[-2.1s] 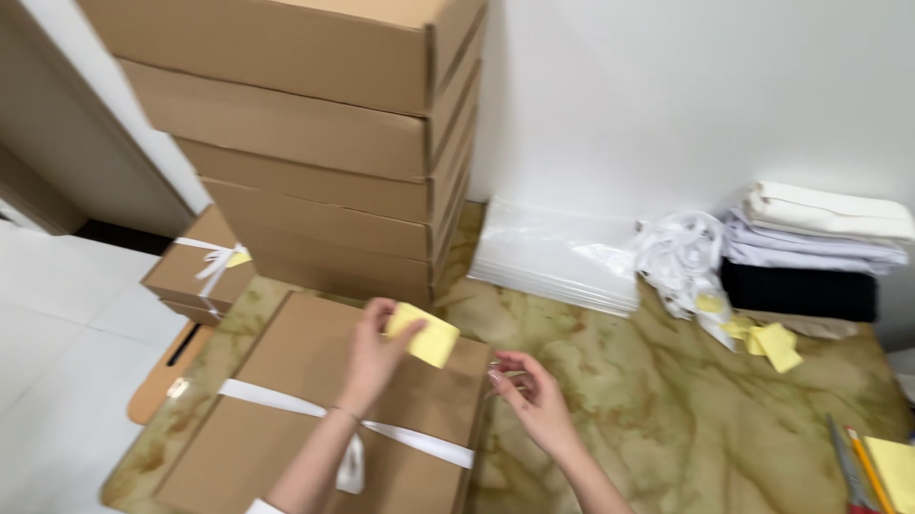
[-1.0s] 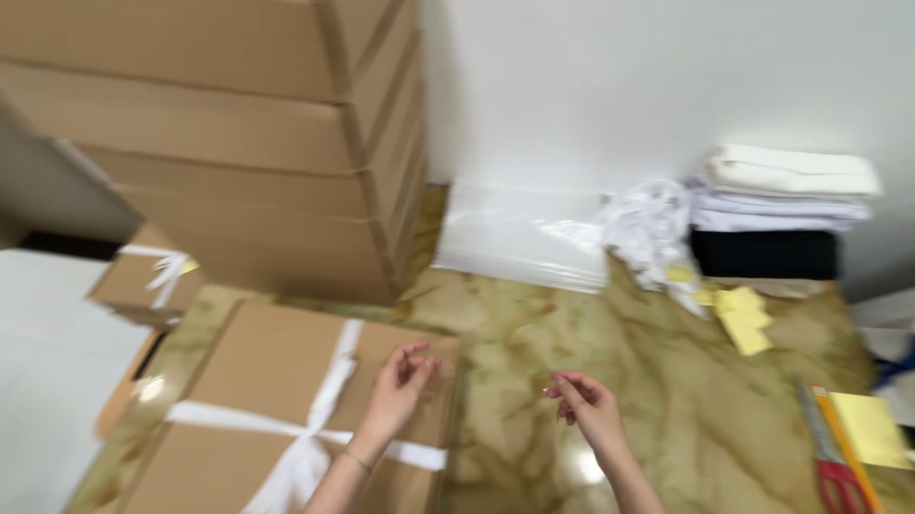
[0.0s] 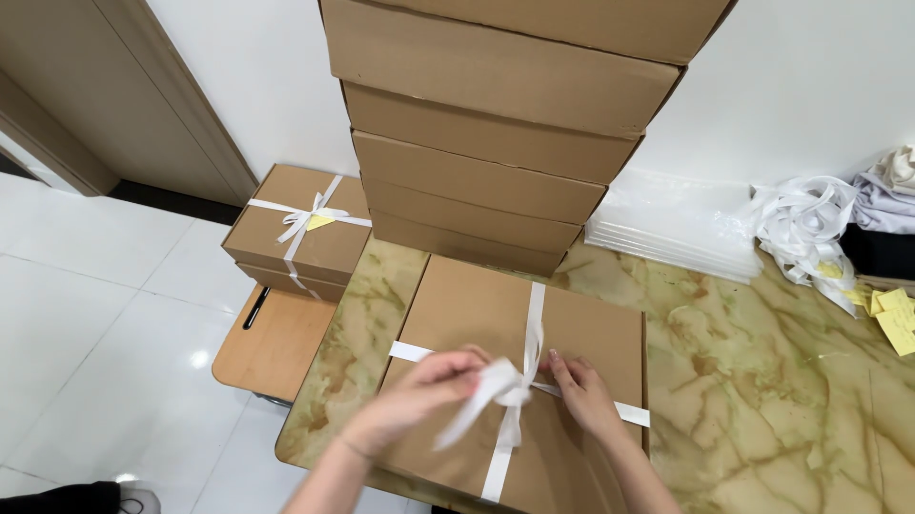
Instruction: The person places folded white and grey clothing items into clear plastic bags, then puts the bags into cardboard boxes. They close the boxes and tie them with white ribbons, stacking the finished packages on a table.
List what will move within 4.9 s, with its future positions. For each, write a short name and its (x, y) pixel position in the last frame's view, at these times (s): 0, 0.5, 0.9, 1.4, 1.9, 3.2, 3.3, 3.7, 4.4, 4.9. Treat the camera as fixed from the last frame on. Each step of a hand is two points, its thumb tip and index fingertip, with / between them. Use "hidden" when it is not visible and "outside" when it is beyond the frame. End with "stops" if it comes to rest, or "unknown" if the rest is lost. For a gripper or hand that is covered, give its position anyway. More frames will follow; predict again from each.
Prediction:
long white ribbon: (515, 387) (511, 393) (523, 389) (512, 382) (473, 376) (490, 369) (492, 378) (480, 374) (482, 370) (493, 366)
left hand: (480, 381)/(495, 391) (513, 360)/(515, 359) (528, 379)/(528, 376) (509, 370)/(511, 372) (464, 375)/(462, 355) (419, 271)/(433, 284) (372, 248)/(393, 264) (493, 401)/(451, 382) (197, 402)/(180, 407) (450, 374)/(446, 338)
right hand: (554, 353)/(539, 370) (513, 416)/(511, 391) (561, 421)/(581, 438) (550, 384)/(559, 406) (550, 382)/(559, 408) (605, 299)/(595, 312) (667, 276)/(651, 297) (498, 339)/(526, 354) (482, 316)/(505, 354) (484, 302)/(486, 307)

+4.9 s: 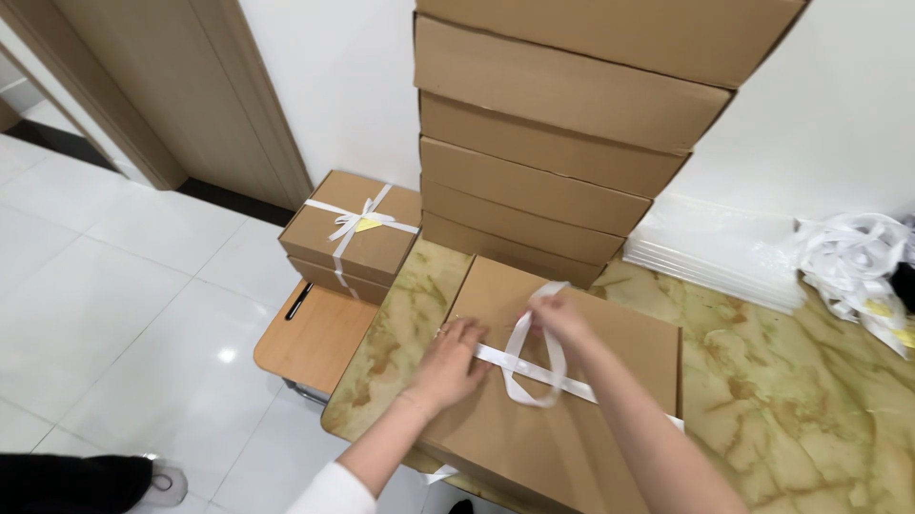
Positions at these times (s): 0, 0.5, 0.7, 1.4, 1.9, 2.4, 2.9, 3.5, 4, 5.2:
long white ribbon: (526, 366) (581, 391) (593, 371) (691, 290) (644, 318) (744, 227) (851, 56) (789, 222) outside (831, 245)
left hand: (487, 366)/(485, 332) (507, 364)/(492, 364) (540, 338)/(528, 343) (614, 287)/(669, 360) (633, 313)/(621, 347) (760, 188)/(715, 248) outside (608, 30)/(603, 66) outside (751, 310)/(737, 306)
right hand: (521, 304)/(523, 310) (818, 290)/(874, 276) (642, 388)/(637, 365) (849, 98)/(835, 108) (771, 278)/(767, 282) (797, 190)/(774, 202) outside/(902, 139) (879, 314)/(853, 328) outside (860, 276)/(883, 268)

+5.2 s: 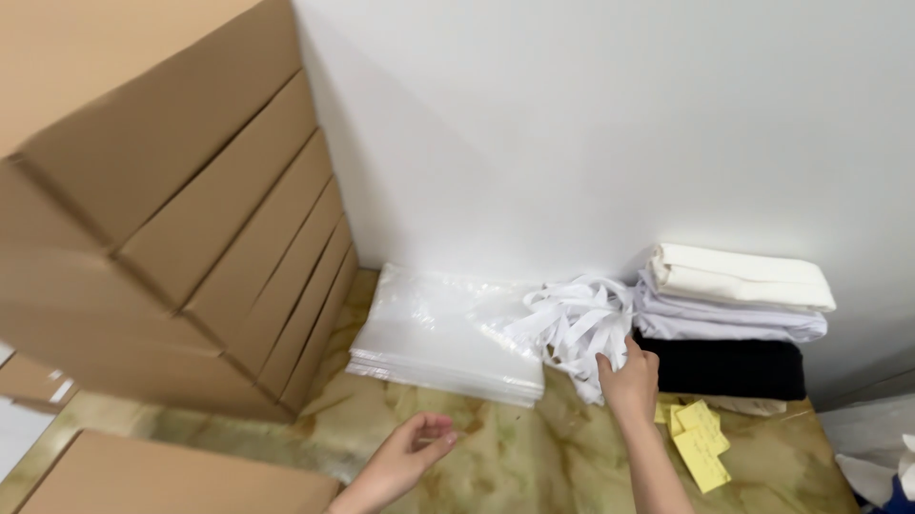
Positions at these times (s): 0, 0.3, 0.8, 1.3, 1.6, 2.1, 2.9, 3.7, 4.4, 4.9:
brown cardboard box with hinged lid: (186, 483) (186, 483) (186, 483) outside outside outside outside outside stops
left hand: (452, 437)/(452, 426) (335, 506)/(346, 487) outside outside outside unknown
right hand: (600, 353)/(629, 337) (529, 431)/(537, 416) outside outside outside outside outside outside outside outside

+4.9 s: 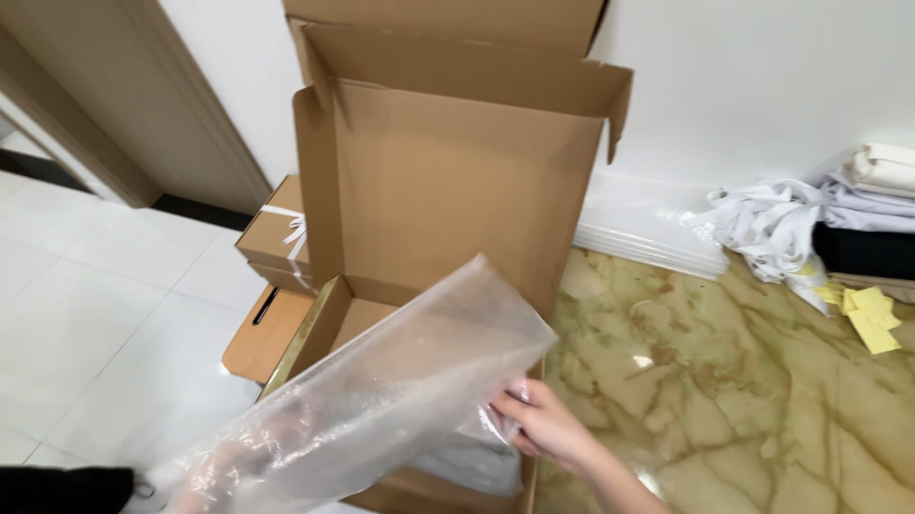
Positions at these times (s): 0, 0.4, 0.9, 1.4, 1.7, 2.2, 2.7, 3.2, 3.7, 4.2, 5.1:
clear plastic bag: (386, 407) (660, 347) (688, 342) (654, 377) (647, 384) (662, 416) (669, 417) (659, 423) (662, 428) (668, 417) (597, 392)
folded grey garment: (465, 464) (661, 437) (696, 291) (693, 311) (693, 311) (693, 311) (693, 311) (693, 311) (686, 311) (684, 306) outside
left hand: (326, 408)/(310, 424) (575, 341)/(587, 313) (590, 337)/(601, 340) (604, 365)/(607, 403) (585, 381)/(594, 393) outside/(591, 478) outside outside (708, 501)/(705, 501) (609, 378)/(588, 385) (578, 343)/(579, 345)
right hand: (491, 392)/(499, 413) (862, 350)/(839, 341) (821, 434)/(814, 419) (799, 509)/(793, 491) outside outside outside outside (676, 322)/(674, 338) (670, 305)/(666, 313) outside

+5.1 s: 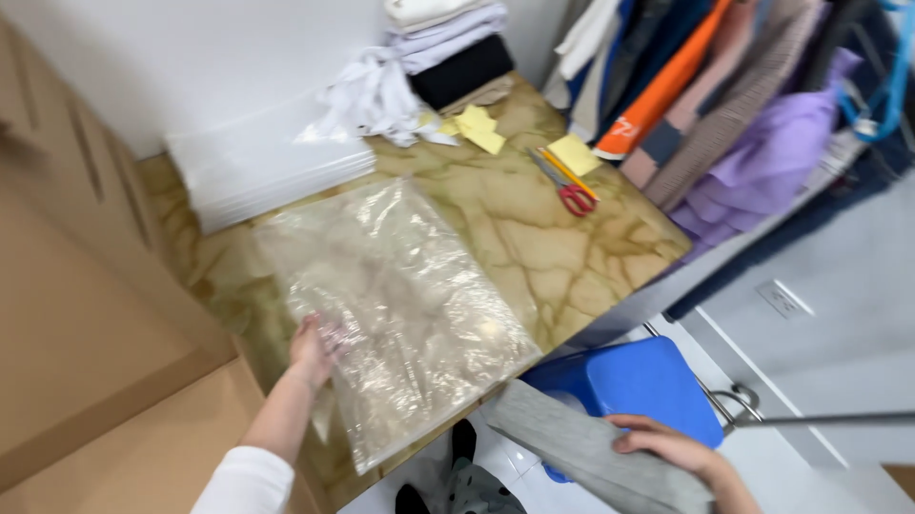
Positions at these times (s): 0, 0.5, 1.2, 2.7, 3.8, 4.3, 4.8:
folded grey garment: (593, 450) (601, 305) (502, 73) (467, 59) stops
left hand: (315, 317)/(321, 314) (439, 258)/(402, 237) (490, 88)/(448, 86) (390, 272)/(358, 255) (330, 231)/(300, 221) (364, 297)/(326, 278) (429, 466)/(376, 430)
right hand: (620, 444)/(601, 423) (628, 313)/(619, 286) (538, 57)/(530, 66) (421, 245)/(412, 216) (397, 213)/(386, 186) (426, 266)/(414, 233) (514, 380)/(486, 343)

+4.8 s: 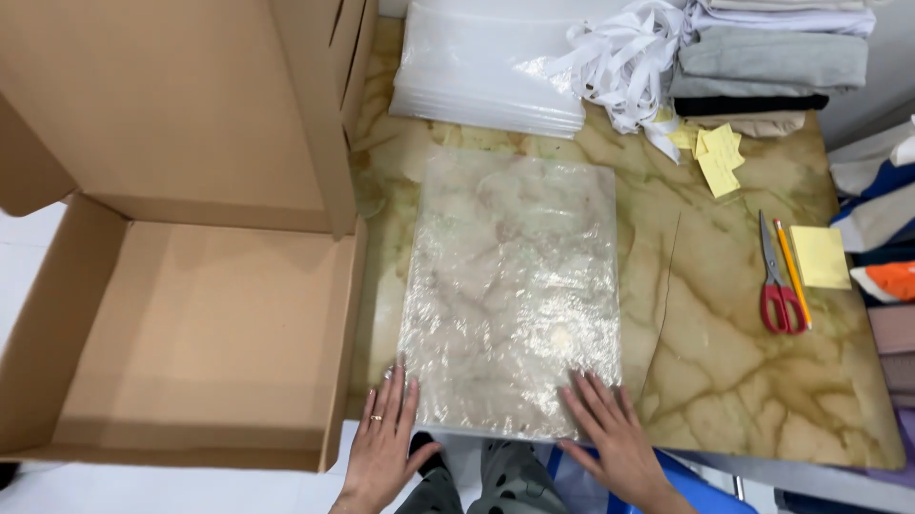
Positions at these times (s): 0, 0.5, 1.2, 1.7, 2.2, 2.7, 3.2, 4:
clear plastic bag: (515, 293) (545, 321) (527, 308) (534, 299) (542, 289) (546, 294) (511, 55) (505, 74)
left hand: (438, 439)/(416, 377) (425, 453)/(424, 451) (459, 217)/(446, 224) (533, 310)/(524, 261) (482, 308)/(466, 271) (450, 270)/(438, 288) (413, 26)/(412, 45) (487, 47)/(465, 17)
right hand: (567, 432)/(566, 379) (658, 465)/(649, 449) (637, 271)/(638, 278) (634, 264)/(648, 263) (596, 335)/(622, 306) (636, 299)/(633, 308) (602, 71)/(603, 76) (581, 68)/(582, 55)

